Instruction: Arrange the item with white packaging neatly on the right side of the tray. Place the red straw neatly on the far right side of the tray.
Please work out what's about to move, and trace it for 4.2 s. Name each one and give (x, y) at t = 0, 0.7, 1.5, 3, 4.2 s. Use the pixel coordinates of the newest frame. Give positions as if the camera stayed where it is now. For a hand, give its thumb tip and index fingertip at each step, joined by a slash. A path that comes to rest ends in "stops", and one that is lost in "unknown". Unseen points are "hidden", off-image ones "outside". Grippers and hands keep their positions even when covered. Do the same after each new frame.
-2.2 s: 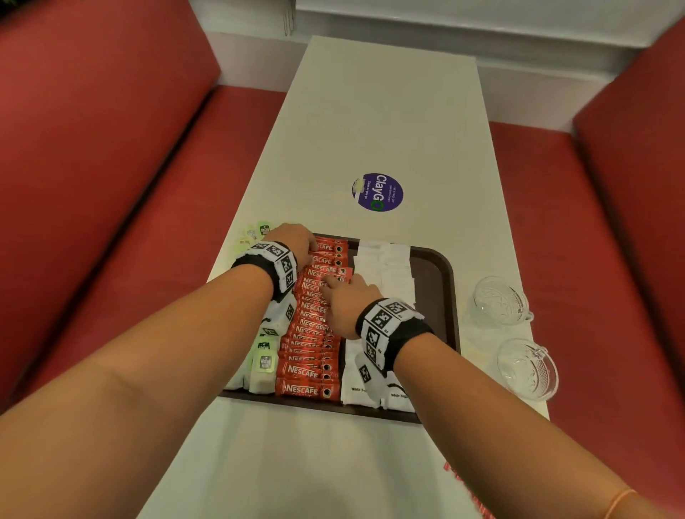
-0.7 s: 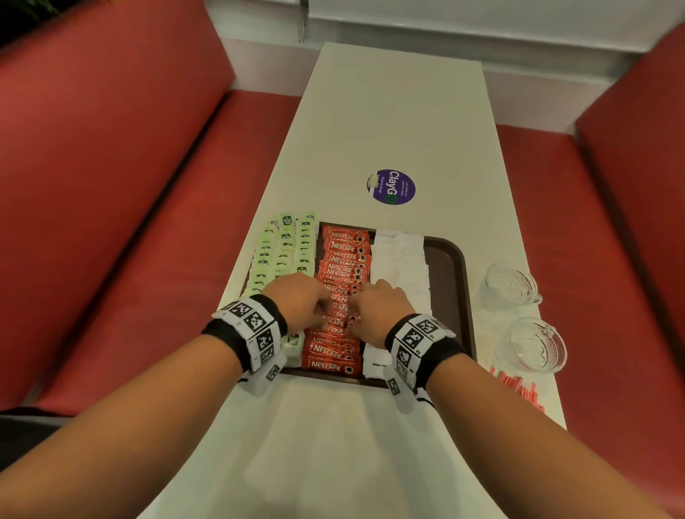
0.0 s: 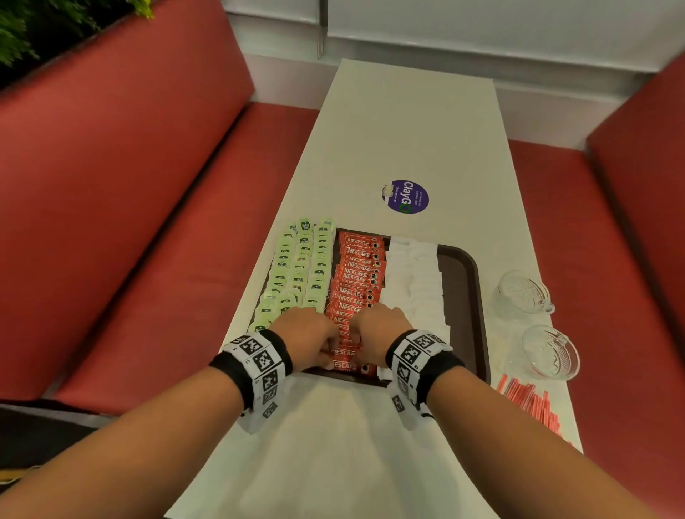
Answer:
bundle of red straws: (531, 407) (531, 407) (531, 407) (531, 407) (579, 491)
left hand: (334, 361)/(333, 346) (304, 241)/(308, 242) (282, 225)/(290, 223) (431, 320)/(426, 319) (485, 409)/(484, 412)
right hand: (350, 360)/(357, 341) (331, 265)/(328, 263) (328, 250)/(324, 249) (495, 368)/(485, 356) (519, 458)/(511, 430)

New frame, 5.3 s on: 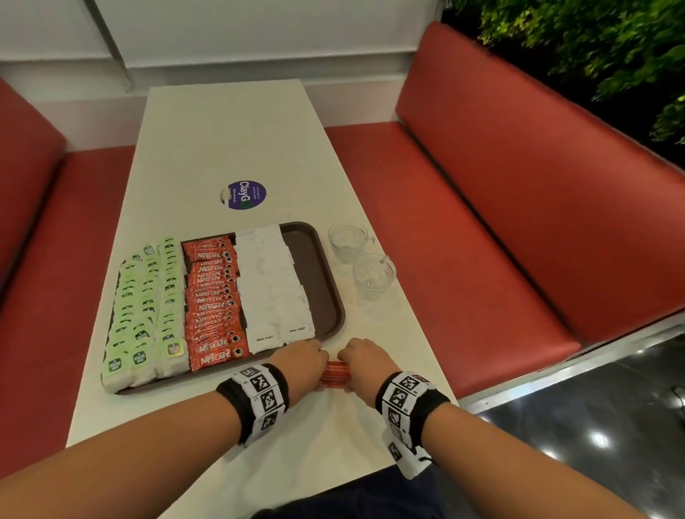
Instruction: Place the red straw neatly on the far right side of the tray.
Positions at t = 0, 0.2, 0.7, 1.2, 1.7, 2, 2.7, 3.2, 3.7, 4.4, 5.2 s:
bundle of red straws: (336, 373) (320, 374) (321, 375) (316, 370) (299, 335) (294, 313) (280, 289) (287, 309) (299, 250) (310, 259) (298, 260)
bundle of red straws: hidden hidden hidden hidden (309, 380) (309, 380) (309, 380) (309, 380) (309, 380) (309, 380) (323, 377)
left hand: (324, 380)/(319, 360) (310, 383)/(307, 359) (312, 380)/(308, 362) (309, 372)/(303, 360) (297, 342)/(286, 340) (297, 321)/(285, 313) (280, 258)/(278, 275) (305, 320)/(287, 324) (312, 251)/(294, 256) (318, 268)/(298, 255) (309, 389)/(315, 367)
right hand: (346, 382)/(343, 363) (322, 379)/(321, 349) (332, 376)/(333, 370) (330, 370)/(328, 366) (296, 344)/(304, 334) (290, 284)/(307, 309) (275, 263)/(298, 288) (284, 277)/(299, 288) (344, 311)/(345, 307) (332, 325)/(335, 324) (333, 395)/(338, 349)

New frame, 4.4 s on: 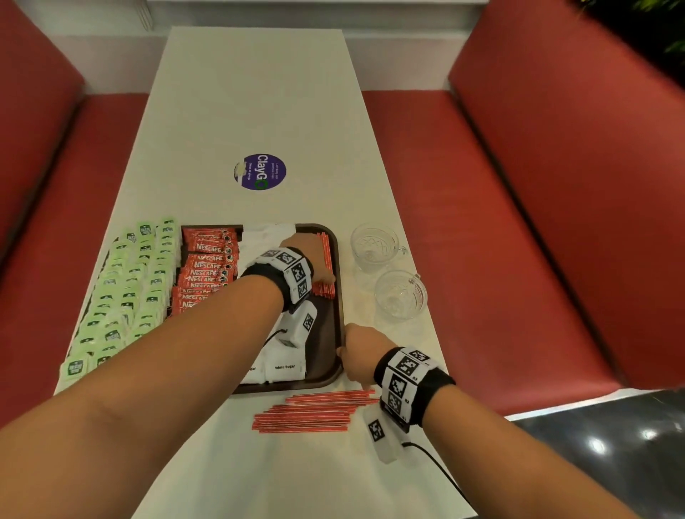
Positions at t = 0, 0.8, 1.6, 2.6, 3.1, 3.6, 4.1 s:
bundle of red straws: (312, 412) (324, 411) (310, 412) (307, 417) (303, 357) (296, 327) (314, 359)
left hand: (335, 277)/(313, 257) (305, 434)/(316, 404) (286, 416)/(288, 396) (281, 421)/(284, 407) (298, 366)/(289, 353) (283, 309)/(281, 303) (330, 371)/(307, 366)
right hand: (342, 349)/(346, 346) (332, 440)/(345, 380) (318, 418)/(325, 415) (332, 422)/(323, 404) (297, 346)/(315, 357) (308, 297)/(324, 324) (313, 330)/(326, 353)

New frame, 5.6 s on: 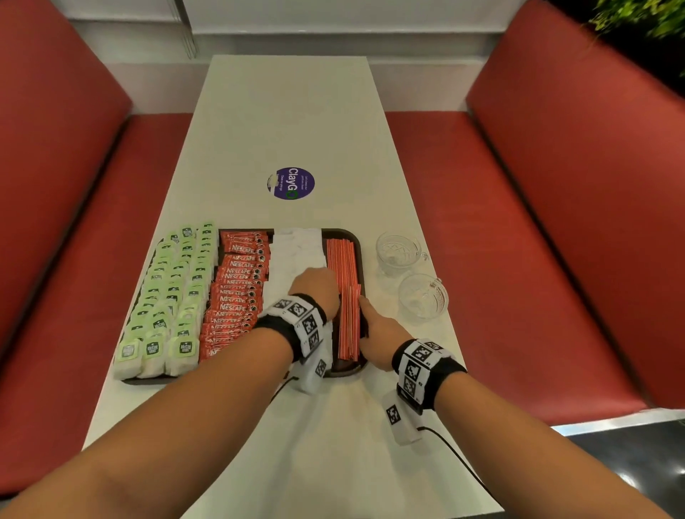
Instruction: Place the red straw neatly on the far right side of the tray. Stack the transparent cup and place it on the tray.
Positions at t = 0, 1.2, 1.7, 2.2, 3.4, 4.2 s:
brown tray of packets: (244, 303) (244, 303) (252, 305) (248, 263) (243, 251) (243, 251)
transparent cup: (398, 254) (398, 254) (398, 254) (398, 254) (401, 246) (365, 197)
transparent cup: (422, 296) (422, 296) (422, 296) (422, 296) (417, 293) (364, 244)
left hand: (327, 292)/(324, 294) (337, 330)/(331, 324) (195, 384)/(148, 299) (199, 334)/(143, 273) (402, 264)/(388, 230) (364, 214)/(356, 174)
right hand: (360, 339)/(359, 290) (348, 381)/(355, 329) (321, 378)/(357, 308) (319, 322)/(346, 256) (410, 312)/(418, 264) (357, 256)/(376, 226)

